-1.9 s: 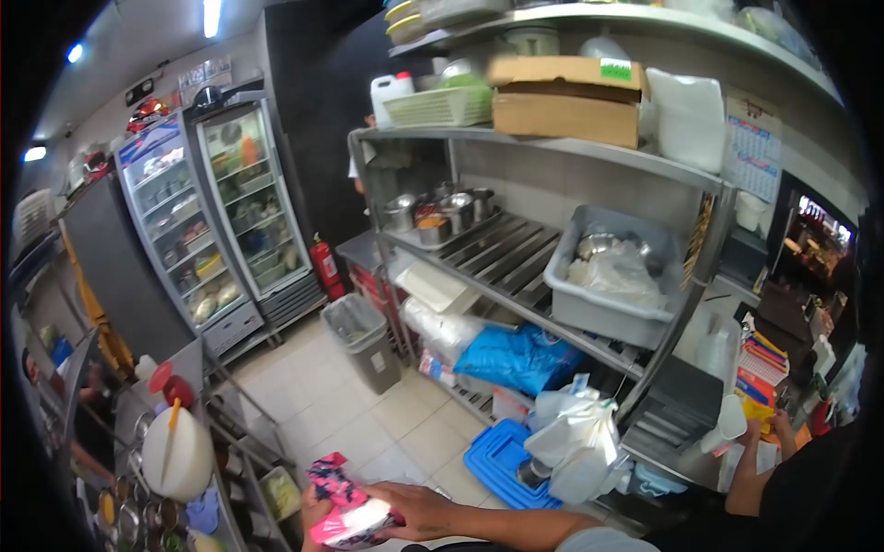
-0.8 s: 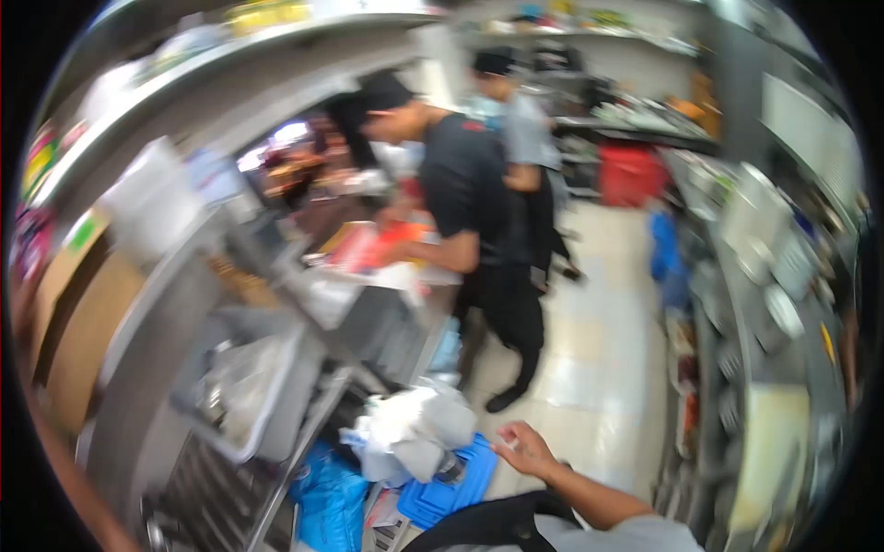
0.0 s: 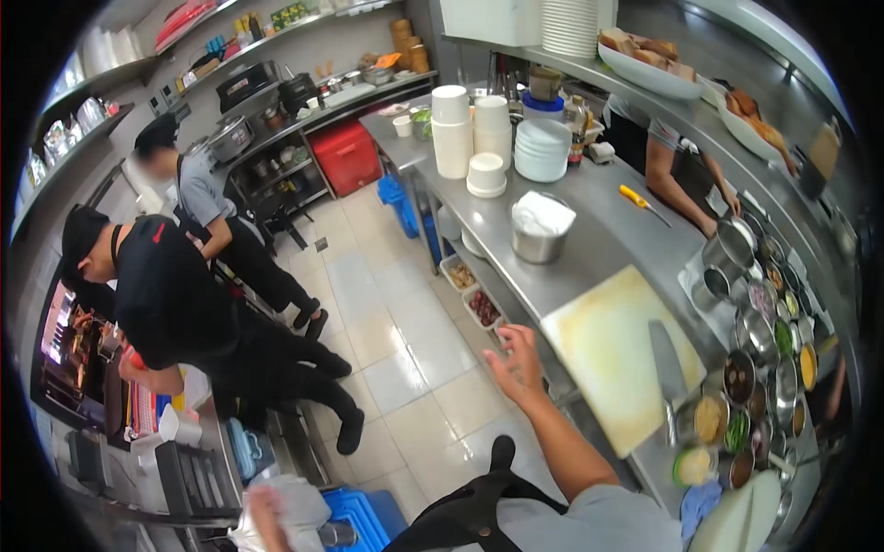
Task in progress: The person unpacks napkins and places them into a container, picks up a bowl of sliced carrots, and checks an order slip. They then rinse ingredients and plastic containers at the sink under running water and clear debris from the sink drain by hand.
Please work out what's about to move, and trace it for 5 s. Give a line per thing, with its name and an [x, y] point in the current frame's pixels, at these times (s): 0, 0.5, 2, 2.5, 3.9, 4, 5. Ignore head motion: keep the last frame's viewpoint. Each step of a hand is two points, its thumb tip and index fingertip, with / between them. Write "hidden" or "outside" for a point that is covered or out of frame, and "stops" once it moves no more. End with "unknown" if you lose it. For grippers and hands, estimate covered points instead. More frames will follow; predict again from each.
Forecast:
steel container of white napkins: [540, 226] [540, 226] [297, 162] [282, 129] [253, 124] [254, 124] hidden
left hand: [258, 490]/[263, 488] [374, 378]/[362, 376] [288, 177]/[293, 182] [277, 142]/[278, 143] [255, 125]/[258, 128] [254, 126]/[256, 129] [364, 70]/[365, 72]
right hand: [487, 352]/[500, 332] [521, 243]/[533, 217] [308, 156]/[308, 156] [316, 121]/[318, 115] [315, 98]/[318, 96] [316, 97]/[319, 96] [389, 64]/[390, 64]

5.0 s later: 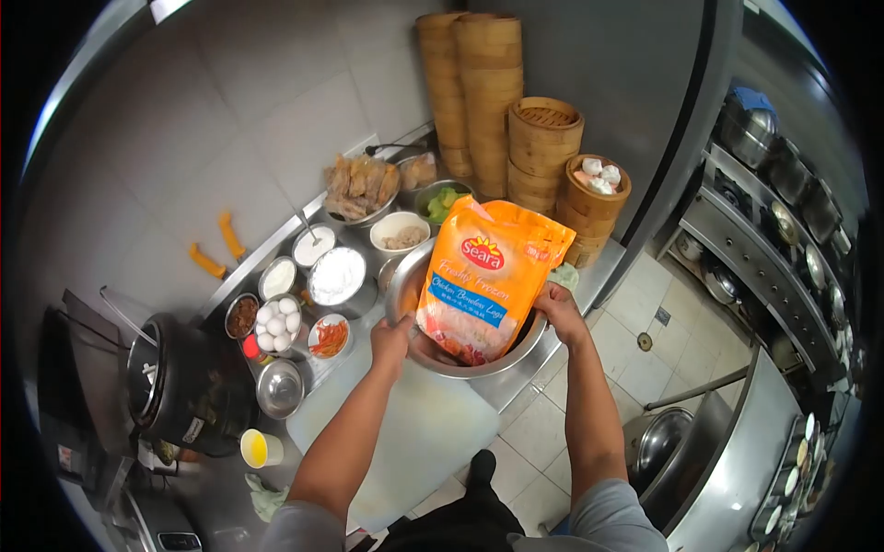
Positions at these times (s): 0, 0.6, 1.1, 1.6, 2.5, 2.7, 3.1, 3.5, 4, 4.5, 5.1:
large steel bowl with orange chicken bag: [477, 293] [434, 358] [275, 543] outside [207, 514] stops
left hand: [409, 314]/[408, 316] [339, 397]/[342, 386] outside outside unknown
right hand: [534, 292]/[537, 295] [512, 370]/[512, 341] outside/[307, 540] outside unknown

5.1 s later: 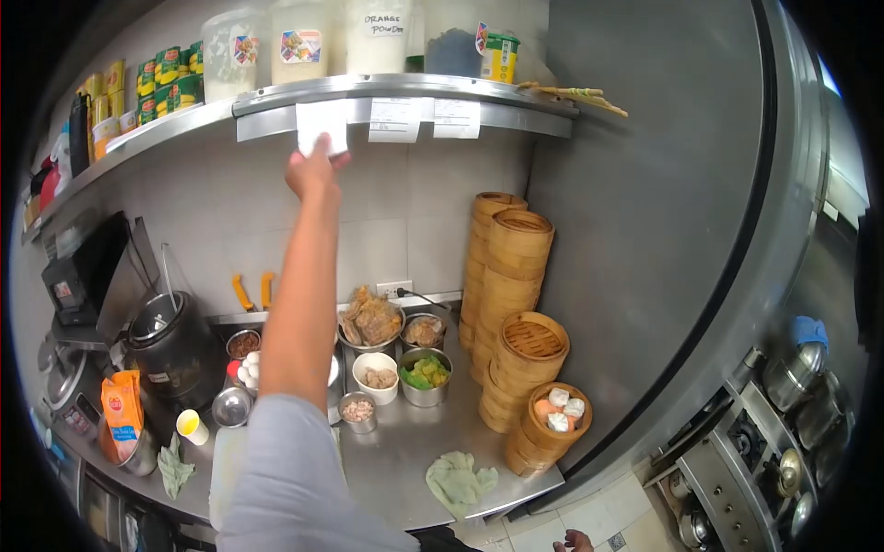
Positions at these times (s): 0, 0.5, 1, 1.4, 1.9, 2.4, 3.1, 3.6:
white order slip: [322, 127] [388, 124] [415, 123] [431, 122] hidden hidden hidden hidden
left hand: [331, 130]/[324, 135] [395, 121]/[388, 126] unknown

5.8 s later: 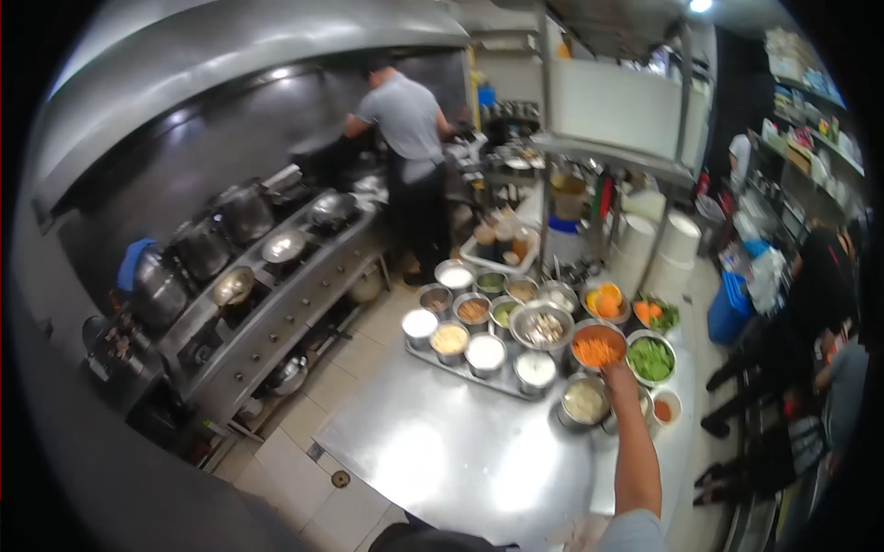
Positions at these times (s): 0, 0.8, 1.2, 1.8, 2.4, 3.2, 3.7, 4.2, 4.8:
steel container for sliced carrots: [598, 346] [616, 334] [464, 374] [336, 438] [199, 478] [158, 442] [173, 455] [162, 410] [162, 474]
left hand: outside [330, 497]/[331, 502] [451, 446]/[413, 406] [314, 491]/[313, 486] [188, 495]/[186, 500] [160, 462]/[159, 463] [199, 497]/[203, 493] [139, 432]/[141, 435] [139, 414]/[140, 416]
right hand: [603, 368]/[606, 371] [618, 382]/[611, 373] [474, 430]/[461, 423] [368, 472]/[354, 468] [222, 478]/[212, 480] [163, 420]/[159, 423] [174, 431]/[171, 435] [165, 408]/[165, 407] [164, 467]/[170, 475]

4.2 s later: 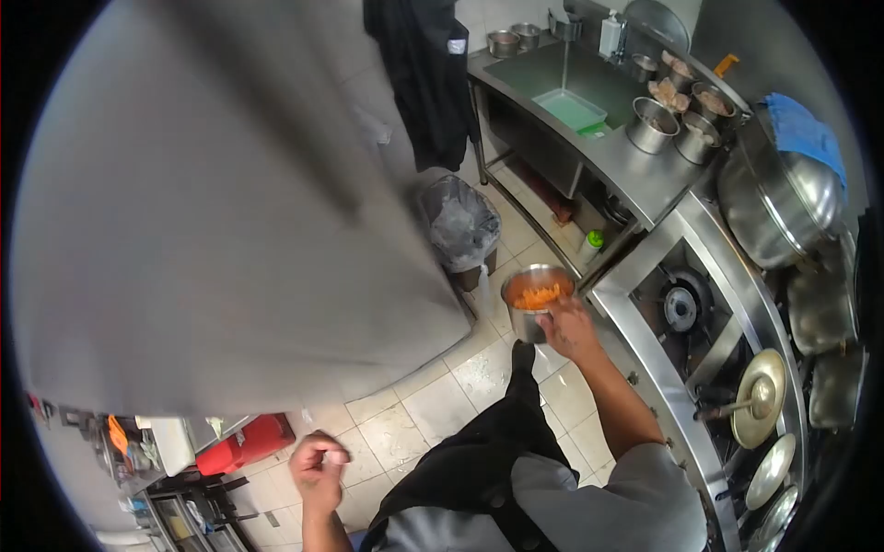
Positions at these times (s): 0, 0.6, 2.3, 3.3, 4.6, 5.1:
steel container for sliced carrots: [539, 299] [461, 203] [449, 226] [625, 156] [651, 154] [649, 159]
left hand: [342, 446]/[338, 448] [509, 243]/[507, 244] [497, 234]/[493, 234] [521, 193]/[521, 199] [563, 102]/[560, 99] [559, 109]/[558, 112]
right hand: [541, 319]/[548, 307] [477, 200]/[468, 210] [463, 215]/[458, 227] [637, 192]/[641, 181] [647, 173]/[651, 166] [641, 189]/[644, 185]

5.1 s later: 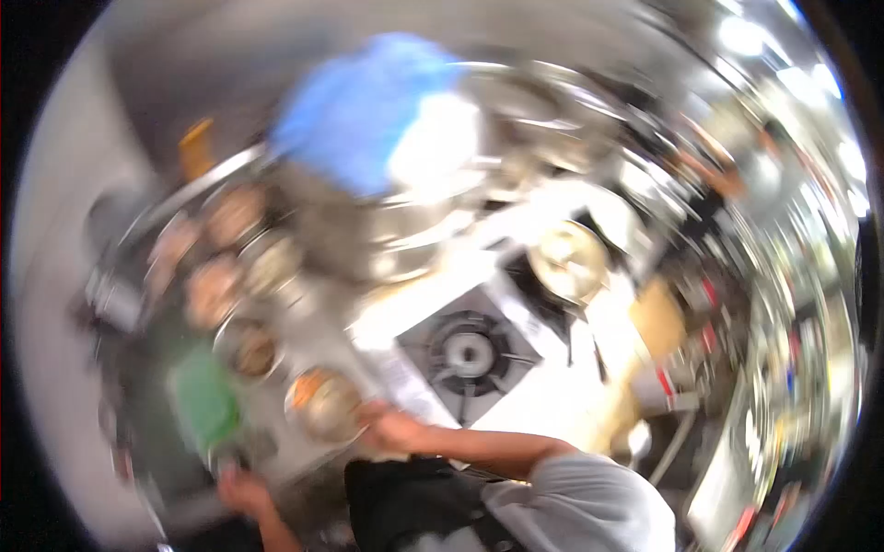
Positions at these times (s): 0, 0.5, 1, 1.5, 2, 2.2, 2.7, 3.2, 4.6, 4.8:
steel container for sliced carrots: [325, 404] [306, 427] [185, 416] [171, 347] [174, 352] [183, 350] [179, 343] [186, 351] stops
left hand: [233, 467]/[235, 466] [234, 457]/[233, 453] [146, 338]/[143, 338] [152, 326]/[159, 325] [167, 359]/[182, 353] [175, 354]/[167, 337] [173, 355]/[160, 330] [171, 345]/[167, 335] [164, 351]/[166, 344] [168, 361]/[179, 352]
right hand: [372, 436]/[363, 426] [337, 464]/[331, 454] [211, 439]/[204, 430] [177, 366]/[175, 359] [179, 364]/[173, 357] [175, 338]/[182, 333] [162, 302]/[157, 319] [172, 369]/[174, 365] [174, 320]/[171, 322] [167, 357]/[172, 357]

